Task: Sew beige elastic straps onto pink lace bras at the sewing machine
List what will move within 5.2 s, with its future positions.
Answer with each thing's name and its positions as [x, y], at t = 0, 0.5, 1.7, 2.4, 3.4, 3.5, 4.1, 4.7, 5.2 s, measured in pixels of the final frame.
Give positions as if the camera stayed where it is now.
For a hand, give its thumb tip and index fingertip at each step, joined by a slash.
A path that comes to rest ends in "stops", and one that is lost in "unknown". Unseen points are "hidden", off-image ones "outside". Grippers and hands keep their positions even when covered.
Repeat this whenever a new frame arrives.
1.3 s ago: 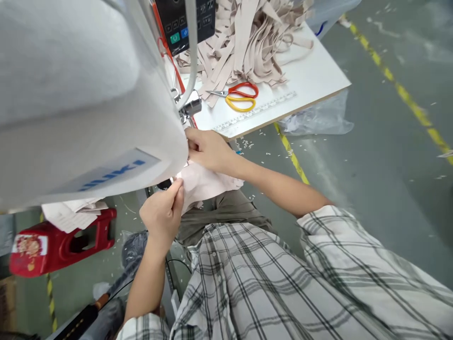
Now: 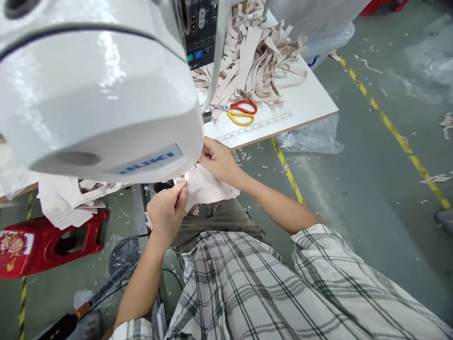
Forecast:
pink lace bra: [206, 187] [213, 194] [237, 215] [221, 215] [221, 215] [221, 216] [204, 205] stops
beige elastic strap: hidden hidden hidden [221, 82] [210, 197] [211, 195] [196, 183] [200, 182] [203, 184]
left hand: [184, 190]/[186, 184] [209, 217]/[208, 207] [238, 220]/[229, 219] [210, 209]/[207, 219] [209, 214]/[209, 207] [205, 212]/[203, 204] [186, 193]/[191, 183] [188, 187]/[195, 181] [188, 184]/[193, 181]
right hand: [193, 155]/[196, 157] [215, 229]/[214, 229] [235, 207]/[238, 209] [225, 79]/[226, 85] [208, 203]/[202, 202] [208, 199]/[201, 198] [186, 155]/[191, 156] [185, 157]/[192, 157] [190, 155]/[190, 157]

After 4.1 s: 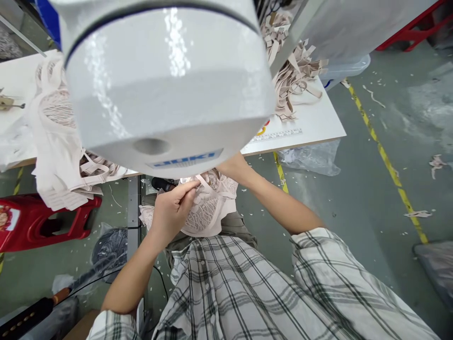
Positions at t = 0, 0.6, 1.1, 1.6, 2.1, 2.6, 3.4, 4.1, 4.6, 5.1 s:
pink lace bra: [209, 206] [208, 205] [208, 206] [210, 206] [212, 195] [217, 193] [215, 192] [218, 190] [219, 191] [207, 194]
beige elastic strap: [204, 183] [208, 183] [211, 185] [211, 182] [200, 173] [201, 173] hidden hidden [208, 173] [204, 177]
left hand: [193, 191]/[198, 182] [196, 186]/[203, 181] [197, 183]/[201, 180] [196, 183]/[200, 181] [186, 189]/[191, 183] [194, 192]/[198, 185] [215, 199]/[208, 177] [209, 194]/[208, 174] [206, 194]/[203, 174] unknown
right hand: [198, 153]/[202, 155] [196, 155]/[204, 156] [201, 154]/[201, 156] [197, 153]/[204, 154] [196, 149]/[197, 148] [198, 150]/[199, 149] [201, 153]/[199, 153] [202, 150]/[201, 150] [203, 149]/[201, 148] [209, 175]/[211, 168]

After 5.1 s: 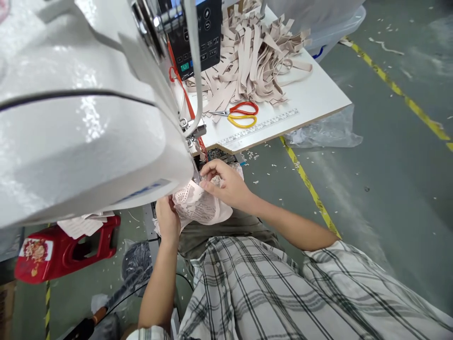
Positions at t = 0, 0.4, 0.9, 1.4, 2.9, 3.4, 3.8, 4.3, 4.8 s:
pink lace bra: [202, 203] [201, 201] [202, 201] [234, 217] [216, 207] [203, 215] [201, 208] [206, 217] [207, 209]
beige elastic strap: [196, 187] [195, 182] [200, 181] [213, 199] [204, 218] [211, 217] [198, 214] [206, 228] [201, 218]
right hand: [200, 184]/[203, 176] [197, 185]/[202, 177] [196, 189]/[203, 175] [219, 209]/[214, 207] [208, 221]/[209, 220] [209, 202]/[212, 203] [207, 216]/[208, 215] [213, 237]/[213, 232] [211, 220]/[205, 220]

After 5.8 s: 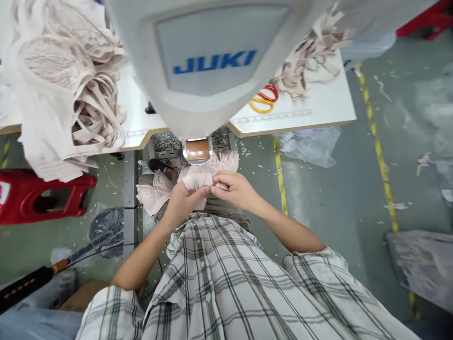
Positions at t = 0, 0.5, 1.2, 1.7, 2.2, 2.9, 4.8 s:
pink lace bra: [207, 175] [216, 167] [225, 164] [223, 165] [215, 172] [199, 159] [198, 162]
beige elastic strap: [210, 184] [217, 177] [220, 173] [220, 175] [238, 178] [209, 148] [201, 157]
left hand: [212, 187]/[211, 191] [211, 182]/[208, 181] [222, 179]/[215, 181] [220, 176]/[214, 174] [179, 184]/[192, 164] [194, 176]/[200, 153] [199, 169]/[195, 149]
right hand: [212, 188]/[214, 190] [223, 179]/[223, 175] [224, 178]/[221, 180] [223, 178]/[226, 182] [227, 174]/[219, 172] [214, 146]/[224, 151] unknown

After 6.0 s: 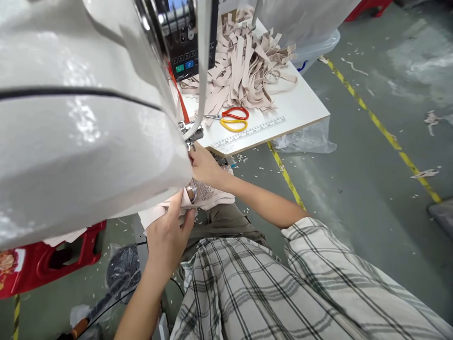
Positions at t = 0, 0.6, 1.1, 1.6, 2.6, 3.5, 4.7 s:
pink lace bra: [191, 199] [185, 202] [217, 209] [206, 205] [207, 197] [197, 215] [196, 216]
beige elastic strap: [185, 196] [186, 196] [218, 198] [194, 233] [198, 211] [184, 227] [185, 224]
red and yellow scissors: [231, 118] [231, 118] [231, 118] [231, 118] [231, 118] [228, 228] [225, 235]
left hand: [188, 210]/[179, 188] [190, 213]/[165, 190] [224, 257]/[220, 230] [197, 214]/[198, 227] [194, 210]/[194, 224] [182, 218]/[186, 226] [184, 226]/[188, 233]
right hand: [179, 162]/[170, 151] [194, 179]/[193, 174] [215, 207]/[214, 212] [201, 211]/[198, 211] [200, 213]/[198, 212] [235, 236]/[227, 219] [232, 233]/[222, 221]

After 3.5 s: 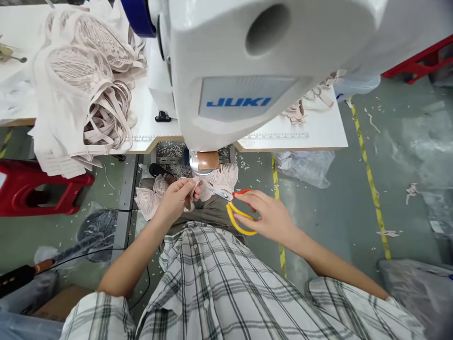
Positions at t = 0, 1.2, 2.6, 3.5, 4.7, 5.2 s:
pink lace bra: [212, 183] [209, 185] [209, 182] [222, 195] [202, 170] [202, 171]
beige elastic strap: [196, 190] [196, 189] [192, 188] [251, 169] [212, 165] [211, 166]
red and yellow scissors: [236, 205] [235, 207] [261, 140] [296, 101] stops
left hand: [198, 181]/[198, 191] [195, 190]/[197, 198] [192, 180]/[195, 191] unknown
right hand: [238, 214]/[234, 199] [235, 212]/[228, 199] [259, 149]/[260, 137] [238, 178]/[235, 181] [212, 133]/[210, 137] unknown

